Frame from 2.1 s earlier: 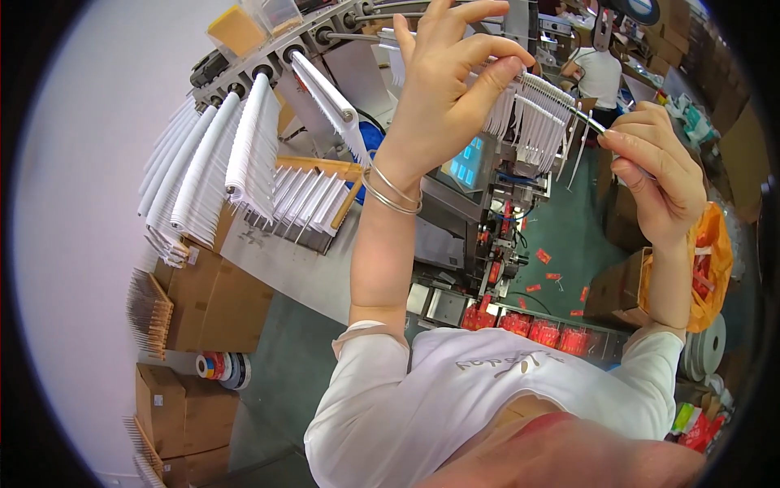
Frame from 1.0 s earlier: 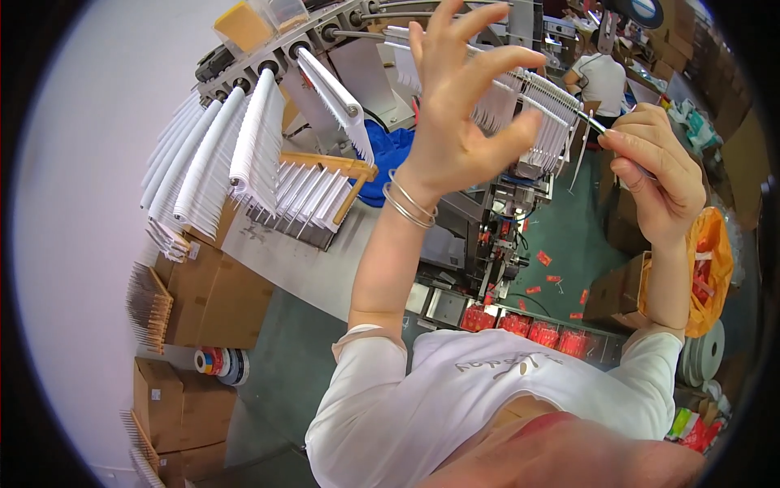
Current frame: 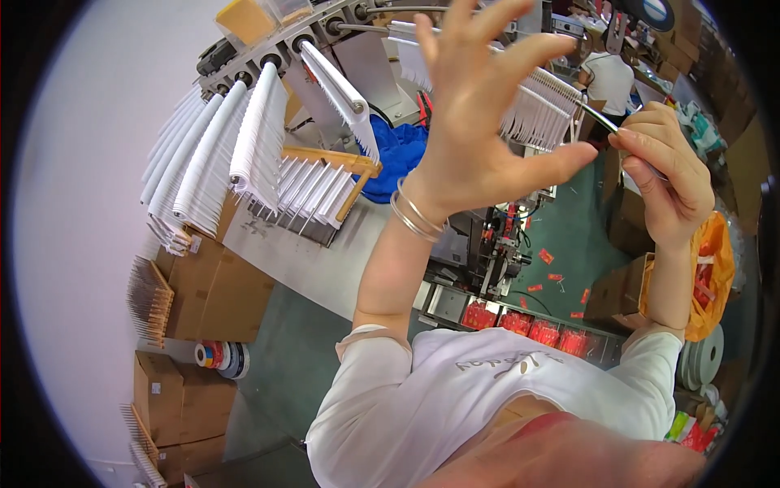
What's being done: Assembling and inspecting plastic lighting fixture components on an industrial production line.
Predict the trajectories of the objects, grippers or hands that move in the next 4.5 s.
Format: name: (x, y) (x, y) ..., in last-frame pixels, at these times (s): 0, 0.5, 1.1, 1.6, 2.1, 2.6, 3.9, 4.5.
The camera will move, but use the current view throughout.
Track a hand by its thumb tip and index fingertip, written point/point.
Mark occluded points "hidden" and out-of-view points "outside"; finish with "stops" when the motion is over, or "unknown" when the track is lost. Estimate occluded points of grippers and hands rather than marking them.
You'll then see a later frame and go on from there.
long metal transfer rod: (567, 95) (541, 67) (477, 44) (484, 47) (483, 48) (483, 49) (592, 116) (586, 117)
bunch of white plastic pieces: (530, 110) (502, 82) (449, 62) (424, 47) (418, 55) (411, 53) stops
left hand: (567, 104)/(578, 62) (483, 155)/(477, 140) (474, 170)/(472, 161) (552, 128)/(525, 68) (545, 116)/(507, 66) (543, 120)/(503, 69) (481, 77)/(470, 85) (471, 78)/(466, 83)
right hand: (631, 169)/(629, 135) (613, 141)/(609, 114) (536, 80)/(518, 63) (537, 72)/(531, 53) (533, 72)/(523, 55) (527, 84)/(513, 66) (714, 231)/(694, 226) (695, 229)/(683, 215)

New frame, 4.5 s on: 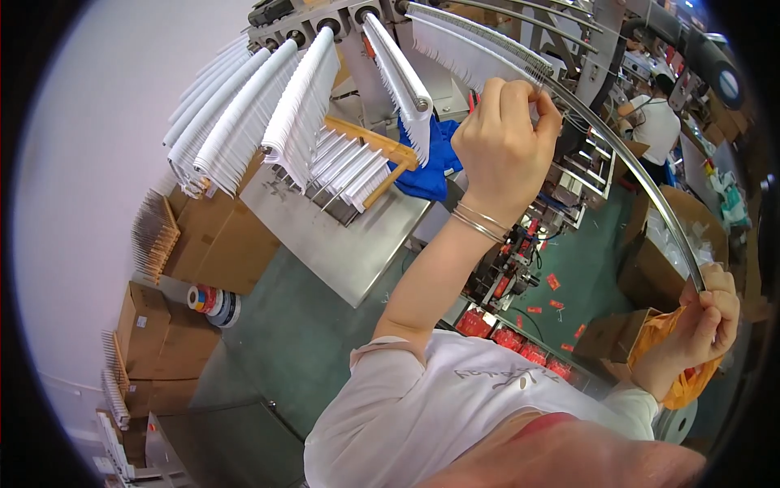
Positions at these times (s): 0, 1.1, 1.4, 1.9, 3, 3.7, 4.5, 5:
long metal transfer rod: (640, 171) (552, 277) (475, 341) (267, 353) (233, 193) (216, 173) (221, 178) (225, 197)
bunch of white plastic pieces: hidden hidden hidden (276, 122) (276, 122) (275, 128) (212, 190) (212, 212)
left hand: (536, 97)/(531, 102) (587, 318)/(582, 260) (535, 357)/(541, 293) (282, 324)/(284, 306) (260, 135)/(270, 127) (282, 119)/(290, 118) (293, 118)/(302, 118) (296, 118)/(304, 117)
right hand: (708, 316)/(701, 298) (666, 288)/(654, 283) (571, 308)/(566, 291) (296, 311)/(306, 277) (198, 241)/(213, 242) (184, 195)/(193, 198) (180, 206)/(192, 211) (177, 227)/(190, 230)

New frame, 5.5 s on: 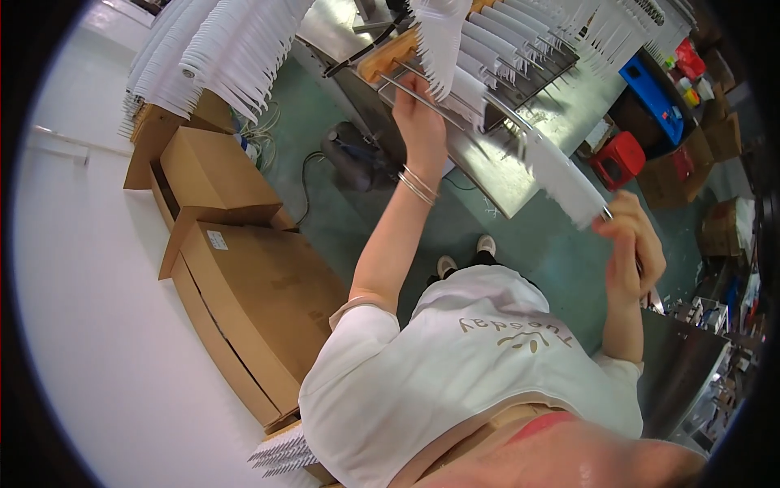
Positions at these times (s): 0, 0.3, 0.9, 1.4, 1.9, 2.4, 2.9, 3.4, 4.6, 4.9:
long metal transfer rod: (563, 161) (578, 159) (591, 169) (639, 241) (674, 274) (693, 178) (698, 99) (665, 12) hidden hidden
bunch of white plastic pieces: (563, 181) (567, 168) (563, 151) (645, 243) (682, 269) (702, 179) (697, 100) (672, 12) hidden outside
left hand: (424, 80)/(429, 71) (493, 118)/(495, 113) (468, 90)/(468, 79) (616, 133)/(623, 141) (703, 222)/(703, 232) (705, 145)/(710, 158) (697, 120)/(694, 116) (653, 24)/(650, 19) unknown
right hand: (623, 230)/(607, 228) (651, 261)/(632, 255) (645, 247)/(627, 242) (626, 349)/(637, 331) (711, 229)/(703, 224) (712, 152)/(708, 153) (696, 76)/(692, 79) (679, 3)/outside unknown

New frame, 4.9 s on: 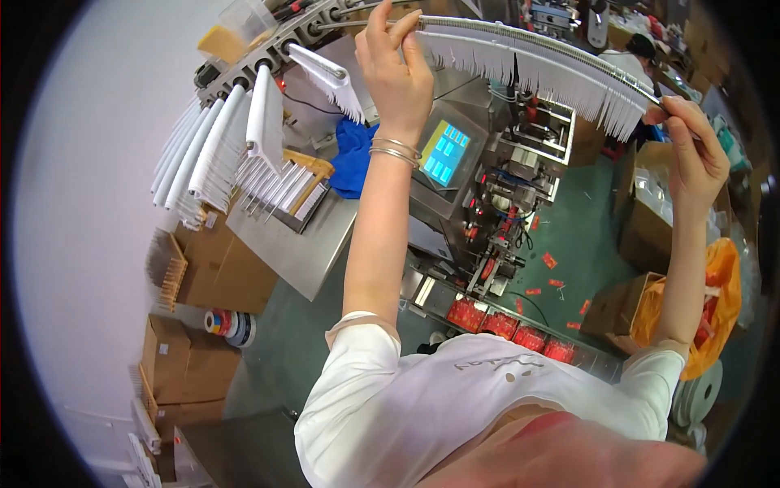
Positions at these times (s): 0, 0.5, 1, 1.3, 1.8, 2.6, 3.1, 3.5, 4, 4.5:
long metal transfer rod: (548, 44) (537, 40) (540, 38) (541, 38) (473, 23) (514, 49) (555, 62) (556, 99) (294, 331) (216, 262)
bunch of white plastic pieces: (542, 66) (530, 59) (538, 60) (535, 57) (436, 39) (379, 39) (379, 39) (379, 39) hidden hidden
left hand: (422, 33)/(405, 7) (432, 21)/outside (482, 15)/(487, 14) (479, 13)/(487, 7) (466, 124)/(458, 110) (443, 65)/(428, 67) (442, 47)/(432, 54) (538, 150)/(508, 130) (304, 277)/(294, 254) (219, 232)/(211, 226)
right hand: (673, 124)/(668, 99) (659, 120)/(654, 95) (647, 111)/(638, 86) (648, 112)/(641, 85) (540, 54)/(526, 36) (596, 88)/(581, 72) (670, 142)/(649, 113) (673, 151)/(658, 137) (313, 251)/(315, 217) (221, 314)/(224, 296)

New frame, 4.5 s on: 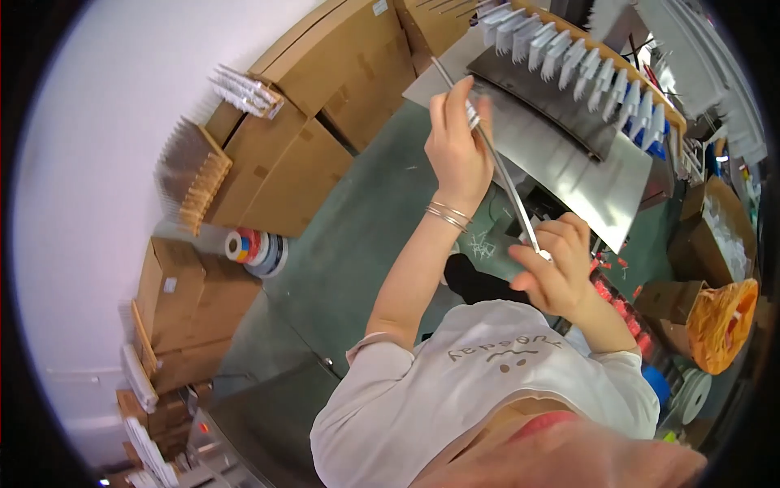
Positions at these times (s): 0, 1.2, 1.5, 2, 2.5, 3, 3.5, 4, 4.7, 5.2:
long metal transfer rod: (500, 168) (422, 52) (421, 86) (412, 72) (432, 64) (449, 54) (473, 47) (471, 58) (394, 268) (407, 393)
bunch of white plastic pieces: (509, 30) (497, 24) (489, 27) (474, 30) (398, 33) (441, 42) (466, 41) (460, 49) (375, 272) (408, 417)
left hand: (484, 107)/(469, 87) (491, 43)/(505, 26) (483, 46)/(498, 29) (470, 52)/(485, 30) (506, 23)/(518, 29) (486, 49)/(498, 56) (504, 37)/(518, 34) (511, 44)/(521, 37) (532, 240)/(523, 253) (454, 457)/(444, 452)
right hand: (508, 286)/(523, 248) (365, 73)/(380, 88) (343, 121)/(361, 125) (331, 99)/(358, 110) (338, 96)/(366, 109) (384, 81)/(402, 94) (426, 74)/(435, 92) (407, 91)/(419, 115) (299, 252)/(307, 273) (434, 479)/(441, 476)

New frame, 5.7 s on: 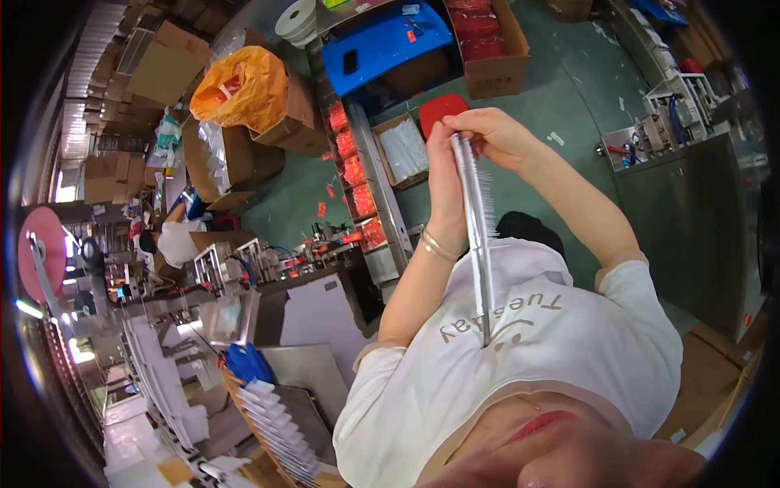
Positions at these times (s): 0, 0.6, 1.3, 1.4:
long metal transfer rod: (475, 232) (386, 83) (308, 49) (303, 56)
bunch of white plastic pieces: (479, 213) (394, 80) (319, 50) (313, 58)
left hand: (434, 123)/(468, 124) (414, 177)/(408, 170) (294, 133)/(293, 132) (284, 143)/(281, 141)
right hand: (452, 116)/(448, 130) (357, 34)/(362, 44) outside/(313, 3) (302, 1)/(308, 8)

